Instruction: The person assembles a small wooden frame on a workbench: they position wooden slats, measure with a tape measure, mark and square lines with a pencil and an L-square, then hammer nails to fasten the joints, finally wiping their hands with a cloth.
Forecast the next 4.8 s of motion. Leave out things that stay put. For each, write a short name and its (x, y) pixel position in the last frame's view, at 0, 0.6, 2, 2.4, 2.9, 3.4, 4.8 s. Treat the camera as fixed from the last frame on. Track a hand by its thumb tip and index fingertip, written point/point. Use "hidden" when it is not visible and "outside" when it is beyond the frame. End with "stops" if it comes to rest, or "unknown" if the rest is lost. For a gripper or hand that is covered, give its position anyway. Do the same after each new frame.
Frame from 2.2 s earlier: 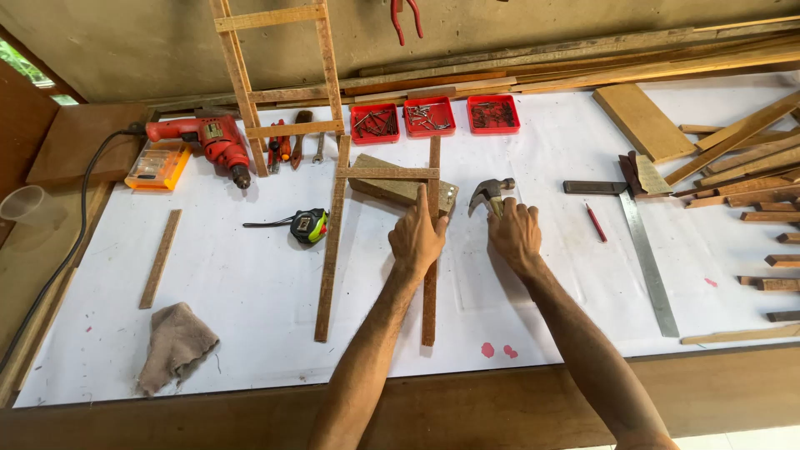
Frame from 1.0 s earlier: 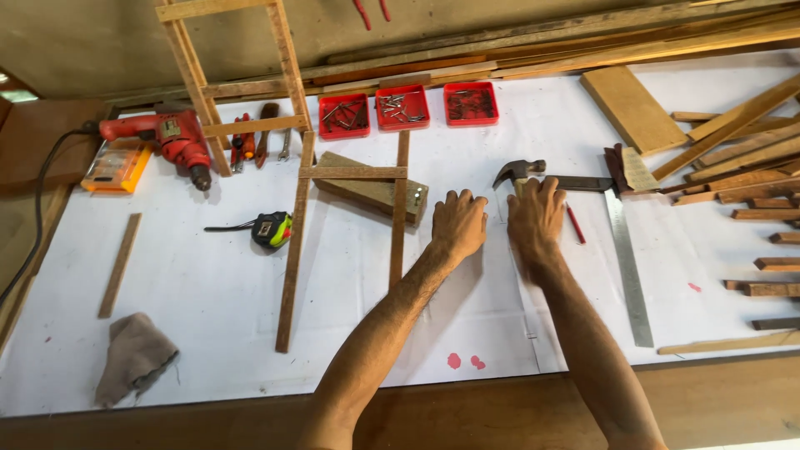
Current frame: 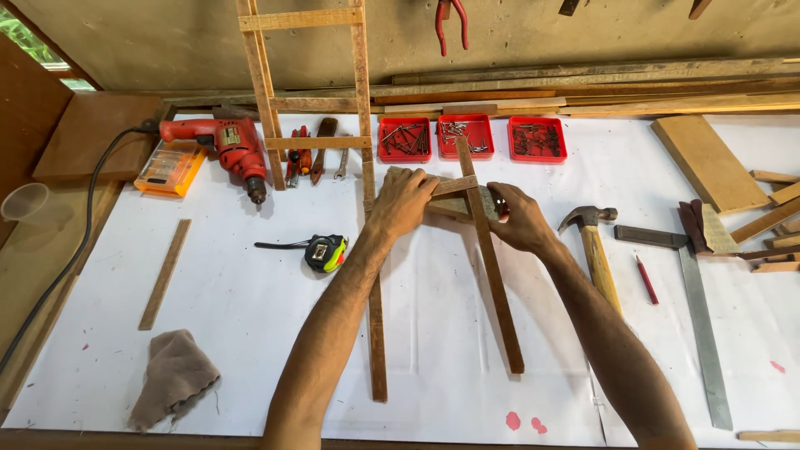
H-shaped wooden slat frame: (431, 190) (435, 182) (341, 279) (351, 265) (348, 266) (341, 270) (341, 270)
thick notched wooden block: (448, 200) (448, 172) stops
black and green tape measure: (325, 252) (325, 252) (322, 242) (324, 236) (316, 245) (396, 257) (565, 275)
left hand: (420, 198)/(434, 180) (425, 194)/(435, 175) (325, 265)/(305, 238) (340, 255)/(310, 223) (332, 262)/(307, 231) (405, 280)/(389, 237) (571, 300)/(564, 255)
right hand: (481, 220)/(489, 185) (487, 191)/(495, 148) (408, 238)/(399, 222) (416, 226)/(408, 212) (402, 227)/(395, 208) (452, 337)/(438, 300) (627, 258)/(631, 246)

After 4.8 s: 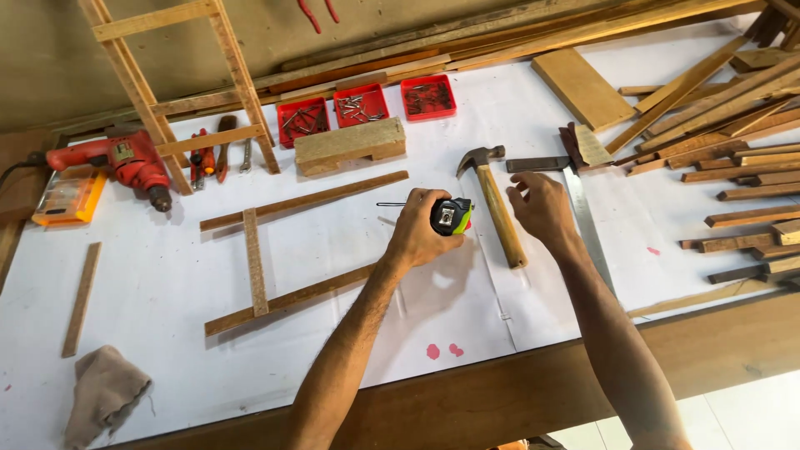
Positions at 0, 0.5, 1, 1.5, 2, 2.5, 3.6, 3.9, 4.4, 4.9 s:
H-shaped wooden slat frame: (255, 261) (255, 261) (255, 261) (255, 261) (255, 261) (255, 261) (249, 254) (256, 229) stops
black and green tape measure: (450, 216) (468, 200) (381, 183) (335, 183) (341, 191) (353, 233) (365, 259) (342, 255) stops
red pencil: hidden (534, 176) (416, 173) (417, 165) (420, 170) (439, 205) (429, 242) hidden hidden hidden
left hand: (461, 238)/(449, 199) (479, 220)/(466, 185) (404, 186)/(394, 181) (351, 186)/(343, 190) (359, 188)/(352, 193) (368, 228)/(365, 241) (382, 257)/(372, 265) (360, 254)/(352, 258) (347, 255)/(337, 259) (346, 257)/(339, 259)
right hand: (510, 191)/(514, 179) (536, 179)/(537, 181) (406, 180)/(407, 190) (409, 170)/(417, 183) (415, 179)/(422, 181) (426, 217)/(435, 222) (418, 254)/(415, 240) (416, 242)/(417, 232) stops

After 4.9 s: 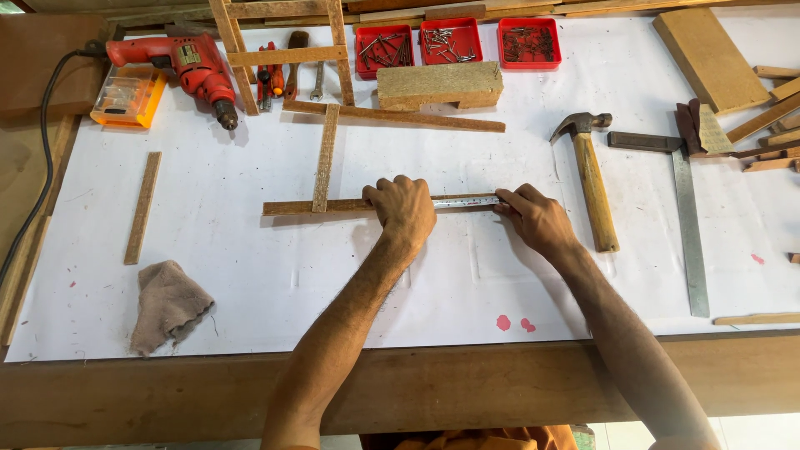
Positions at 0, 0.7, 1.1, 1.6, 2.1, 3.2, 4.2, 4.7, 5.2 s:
black and green tape measure: (411, 205) (413, 204) (414, 206) (415, 207) (417, 206) (417, 205) (416, 205) (417, 205) (412, 229)
red pencil: hidden hidden (488, 177) (476, 172) (519, 166) (475, 174) (471, 178) (474, 174) (483, 221)
left hand: (417, 210)/(408, 211) (416, 209)/(409, 212) (419, 208)/(411, 211) (419, 210)/(410, 213) (420, 209)/(411, 211) (420, 206)/(413, 210) (422, 209)/(414, 211) (422, 208)/(414, 210) (427, 241)/(420, 235)
right hand: (498, 209)/(499, 194) (497, 210)/(505, 187) (467, 178)/(471, 176) (458, 172)/(443, 172) (495, 168)/(495, 167) (453, 185)/(460, 187) (449, 186)/(457, 191) (453, 180)/(457, 184) (464, 225)/(461, 219)

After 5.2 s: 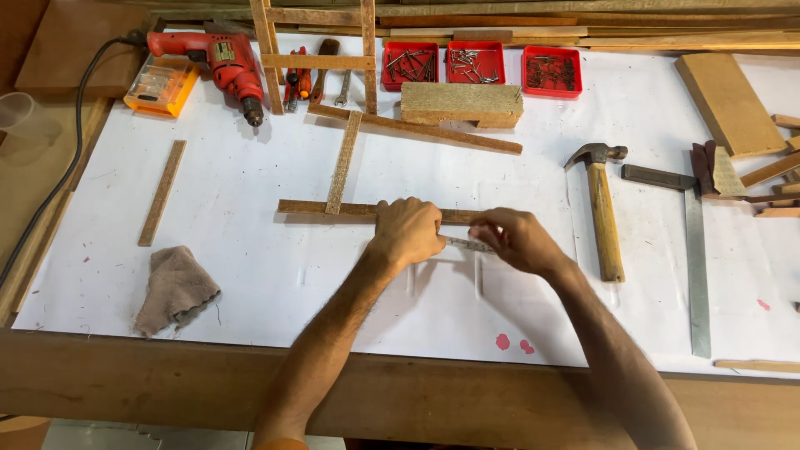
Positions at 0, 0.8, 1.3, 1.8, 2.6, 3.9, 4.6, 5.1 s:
H-shaped wooden slat frame: (344, 162) (344, 162) (344, 162) (344, 162) (344, 162) (342, 157) (379, 171) (379, 167)
black and green tape measure: (421, 233) (340, 248) (342, 248) (321, 248) stops
red pencil: (492, 230) (367, 251) (380, 247) (497, 200) (723, 225) (716, 222) (518, 185) (506, 175)
steel L-square with black handle: (696, 247) (696, 247) (696, 247) (696, 247) (696, 247) (687, 219) (502, 193) (487, 190)
left hand: (436, 244)/(430, 239) (357, 265)/(345, 238) (369, 271)/(355, 223) (461, 244)/(456, 209) (628, 236)/(623, 216) (432, 227)/(432, 206) (471, 250)/(463, 229) (451, 254)/(446, 223)
right hand: (474, 232)/(471, 226) (356, 252)/(353, 238) (361, 250)/(363, 233) (481, 212)/(480, 204) (681, 233)/(701, 227) (676, 211)/(704, 195) (491, 183)/(504, 165) (477, 179)/(495, 162)

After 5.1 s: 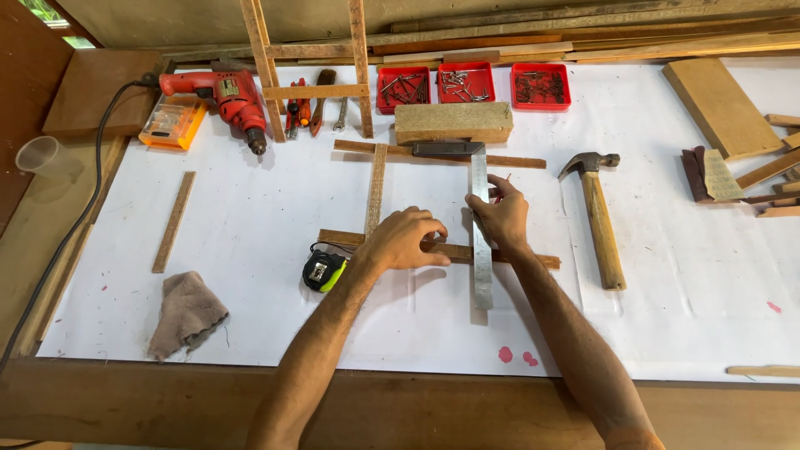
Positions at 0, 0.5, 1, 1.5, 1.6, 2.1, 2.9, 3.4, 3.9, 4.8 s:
thick notched wooden block: (452, 122) (452, 122) (452, 122) (452, 122) (452, 122) (452, 122) (462, 118) (620, 78) (637, 92) (635, 118)
red pencil: (498, 190) (509, 174) (501, 151) (514, 173) (509, 187) (523, 130) (605, 103) (656, 86) (661, 101) (503, 204)
steel L-square with black handle: (480, 206) (486, 187) (457, 173) (476, 208) (476, 215) (465, 209) (454, 111) (570, 79) (600, 87) (472, 200)
left hand: (448, 268)/(442, 239) (425, 182)/(391, 143) (438, 191)/(432, 183) (440, 243)/(443, 227) (441, 253)/(443, 243) (430, 239)/(432, 229) (436, 160)/(433, 151) (539, 138)/(543, 128) (569, 138)/(569, 132) (434, 238)/(452, 235)
right hand: (470, 196)/(486, 179) (481, 190)/(485, 163) (484, 180)/(482, 167) (491, 197)/(492, 178) (488, 212)/(487, 192) (501, 159)/(505, 132) (470, 141)/(473, 107) (598, 109)/(638, 97) (607, 120)/(657, 110) (485, 250)/(485, 206)

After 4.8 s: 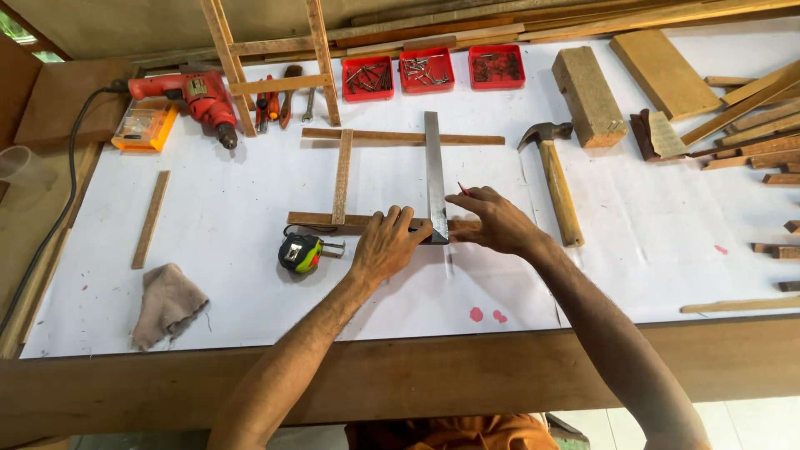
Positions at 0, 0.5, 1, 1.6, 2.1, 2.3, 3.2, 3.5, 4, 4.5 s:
red pencil: (465, 191) (470, 204) (476, 205) stops
left hand: (403, 230)/(421, 225) (434, 271)/(429, 233) (444, 259)/(440, 237) (449, 255)/(446, 236) stops
right hand: (452, 236)/(449, 194) (456, 248)/(449, 214) (462, 242)/(460, 219) (467, 235)/(468, 221) stops

